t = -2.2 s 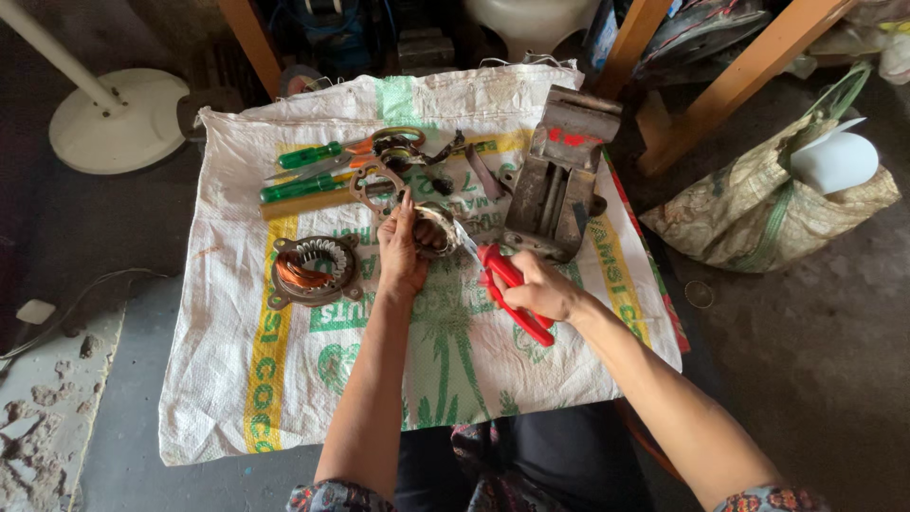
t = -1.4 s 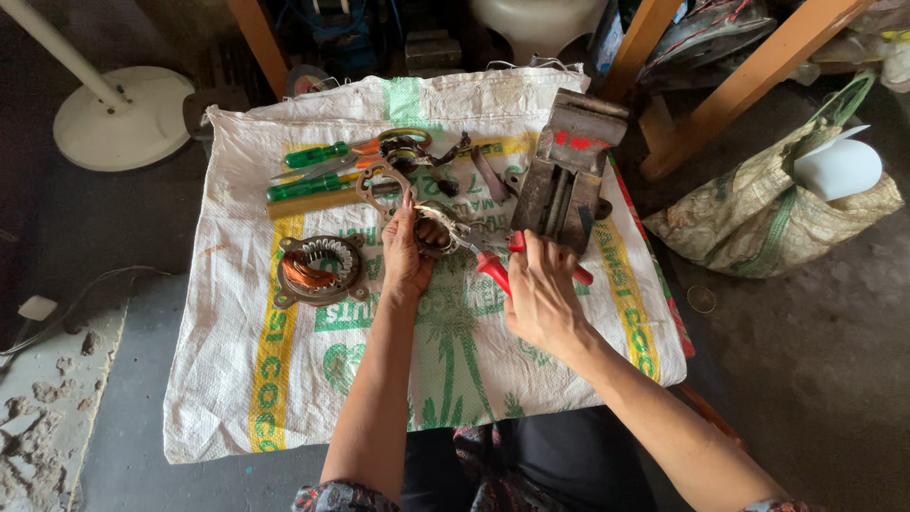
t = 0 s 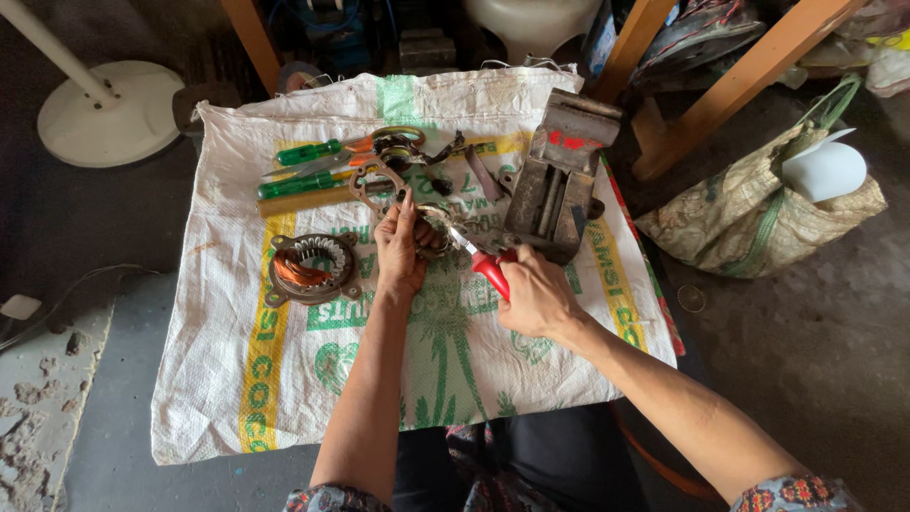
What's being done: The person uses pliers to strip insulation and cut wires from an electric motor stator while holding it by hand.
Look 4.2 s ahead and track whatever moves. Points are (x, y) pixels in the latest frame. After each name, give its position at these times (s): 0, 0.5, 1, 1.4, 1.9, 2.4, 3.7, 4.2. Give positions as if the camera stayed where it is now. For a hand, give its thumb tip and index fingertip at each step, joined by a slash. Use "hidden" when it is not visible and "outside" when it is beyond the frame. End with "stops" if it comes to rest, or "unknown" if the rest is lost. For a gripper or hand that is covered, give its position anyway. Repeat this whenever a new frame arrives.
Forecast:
red-handled cutting pliers: (492, 267) (494, 273) (505, 280) (496, 292) (502, 264) (508, 256) (509, 253) (503, 272)
left hand: (406, 197)/(408, 224) (406, 201)/(409, 221) (407, 201)/(415, 220) (413, 203)/(422, 218) (409, 200)/(411, 223) (416, 202)/(418, 223) (426, 207)/(424, 222) (430, 209)/(426, 227)
right hand: (519, 308)/(516, 288) (510, 303)/(517, 304) (526, 313)/(522, 310) (523, 322)/(512, 318) (518, 311)/(526, 263) (526, 301)/(528, 253) (538, 284)/(528, 257) (535, 304)/(527, 279)

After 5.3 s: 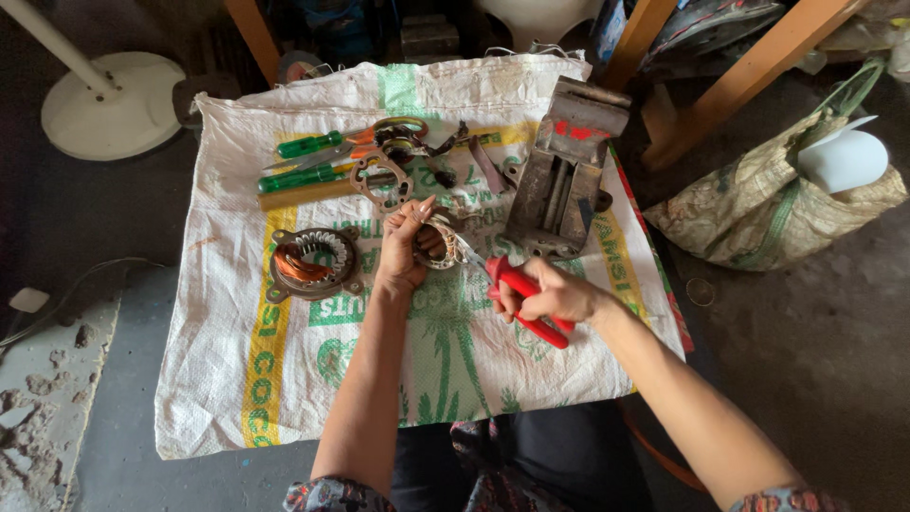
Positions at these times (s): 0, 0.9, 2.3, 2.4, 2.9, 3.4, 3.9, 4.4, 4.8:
red-handled cutting pliers: (509, 283) (511, 253) (493, 263) (493, 266) (487, 277) (495, 282) (507, 261) (496, 250) (489, 252)
small round motor stator with pale insulation: (434, 243) (441, 239) (437, 237) (433, 238) (427, 237) (433, 235) (428, 222) stops
left hand: (424, 204)/(422, 218) (435, 208)/(430, 220) (427, 207)/(428, 214) (426, 203)/(421, 220) (410, 202)/(409, 221) (410, 202)/(420, 214) (403, 193)/(415, 201) (412, 194)/(416, 208) (410, 194)/(413, 208)
right hand: (525, 316)/(518, 312) (535, 301)/(524, 241) (493, 286)/(507, 237) (486, 297)/(511, 283) (487, 276)/(485, 290) (473, 298)/(479, 300) (511, 303)/(523, 275) (497, 288)/(510, 266) (490, 283)/(504, 261)

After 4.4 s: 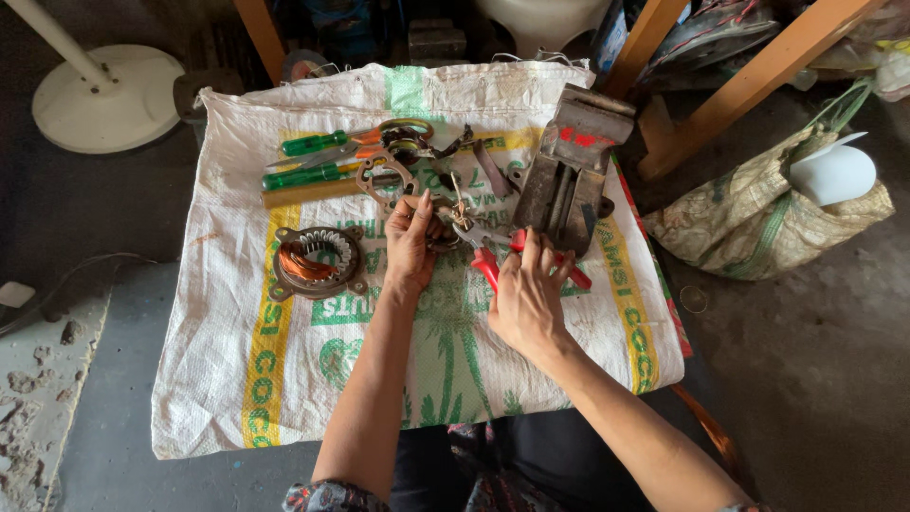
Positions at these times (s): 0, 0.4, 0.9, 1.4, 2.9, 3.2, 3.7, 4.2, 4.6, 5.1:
red-handled cutting pliers: (505, 256) (496, 259) (489, 261) (510, 287) (512, 268) (509, 263) (504, 281) (508, 306) (529, 260) (522, 251)
small round motor stator with pale insulation: (439, 225) (439, 225) (439, 227) (440, 236) (444, 237) (444, 239) (441, 240) (442, 256) (424, 223) (430, 219)
left hand: (424, 197)/(428, 211) (422, 197)/(424, 211) (427, 198)/(426, 211) (428, 203)/(426, 220) (426, 202)/(433, 214) (426, 201)/(431, 218) (427, 205)/(428, 219) (427, 229)/(443, 230) (390, 195)/(408, 203) (394, 201)/(413, 195)
right hand: (505, 294)/(519, 272) (498, 289)/(512, 267) (513, 289)/(521, 262) (506, 312)/(517, 303) (510, 313)/(515, 257) (518, 302)/(518, 262) (502, 313)/(502, 303) (513, 339)/(514, 327) (505, 300)/(506, 294) (511, 289)/(524, 262)

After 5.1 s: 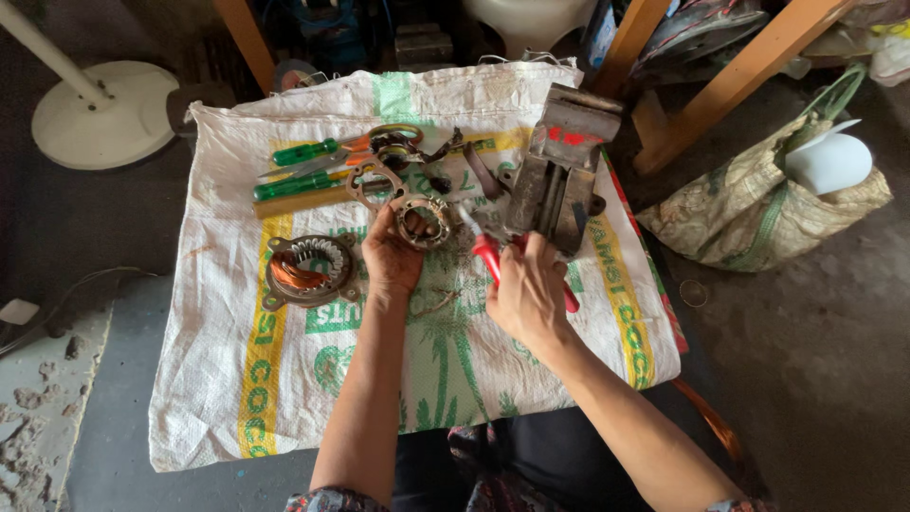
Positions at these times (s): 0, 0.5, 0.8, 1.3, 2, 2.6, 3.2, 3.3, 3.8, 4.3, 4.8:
red-handled cutting pliers: (502, 253) (511, 282) (504, 308) stops
left hand: (384, 206)/(403, 199) (373, 208)/(390, 198) (379, 206)/(396, 199) (380, 210)/(397, 196) (399, 208)/(410, 200) stops
right hand: (505, 288)/(517, 261) (532, 308)/(534, 290) (454, 315)/(451, 287) (464, 241)/(465, 214) (447, 206)/(449, 212) (455, 207)/(457, 220) (443, 219)/(448, 203) (446, 218)/(454, 204) (447, 216)/(459, 213) (447, 218)/(464, 213) (449, 222)/(453, 217)

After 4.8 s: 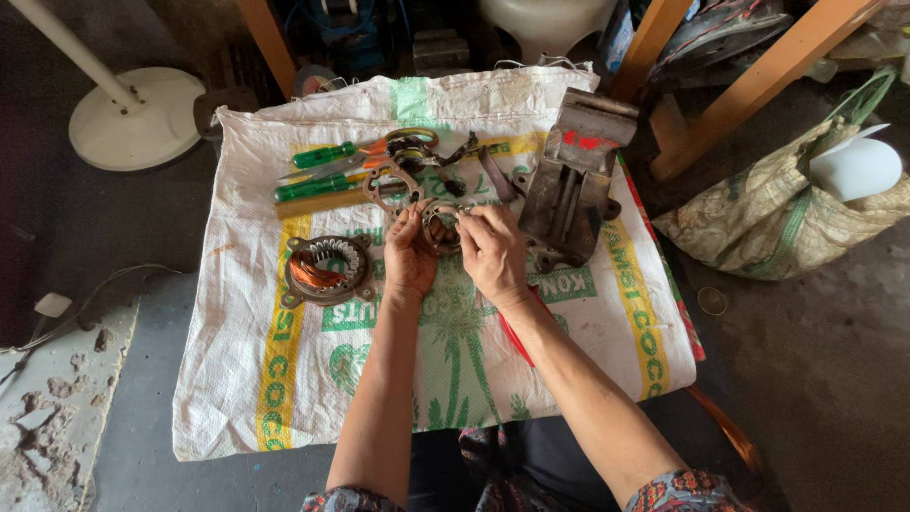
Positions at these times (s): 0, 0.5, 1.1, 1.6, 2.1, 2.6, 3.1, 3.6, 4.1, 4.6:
red-handled cutting pliers: (513, 311) (513, 311) (513, 311) (513, 311) (513, 311) (513, 311) (513, 311) (513, 311) (503, 277) (508, 265)
right hand: (460, 226)/(463, 220) (459, 221)/(470, 222) (458, 225)/(468, 224) (464, 222)/(478, 225) (471, 234)/(469, 227) (470, 222)/(472, 211) (468, 219)/(470, 217) (465, 223)/(467, 211) (494, 284)/(510, 275) (510, 285)/(502, 272)

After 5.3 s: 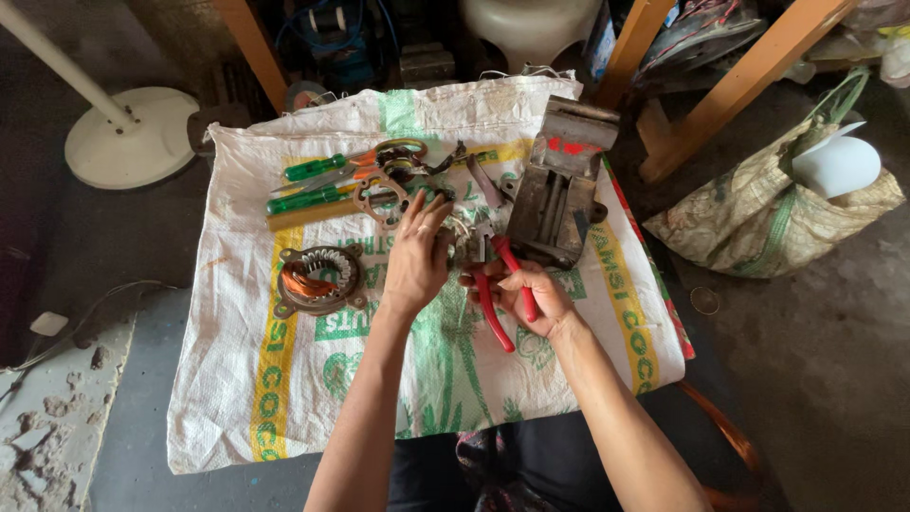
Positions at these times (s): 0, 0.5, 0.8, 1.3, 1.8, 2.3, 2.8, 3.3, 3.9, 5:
red-handled cutting pliers: (493, 274) (498, 271) (498, 273) (483, 271) (501, 253) (489, 230) (477, 228) (475, 227) (465, 223) (477, 232)
small round motor stator with pale insulation: (446, 236) (408, 235) (402, 237) (433, 237) (435, 226) stops
left hand: (443, 233)/(447, 203) (425, 231)/(412, 203) (425, 236)/(406, 225) (435, 235)/(419, 199) (437, 239)/(425, 207) (438, 238)/(425, 207) (431, 240)/(424, 208) (428, 242)/(421, 207) (431, 238)/(419, 205) (398, 219)/(415, 203)
right hand: (508, 282)/(487, 269) (505, 278)/(493, 270) (507, 285)/(490, 274) (503, 294)/(471, 265) (493, 280)/(489, 269) (477, 233)/(491, 247) (479, 199)/(488, 214) (488, 210)/(481, 210) (436, 226)/(455, 223) (448, 248)/(458, 246)

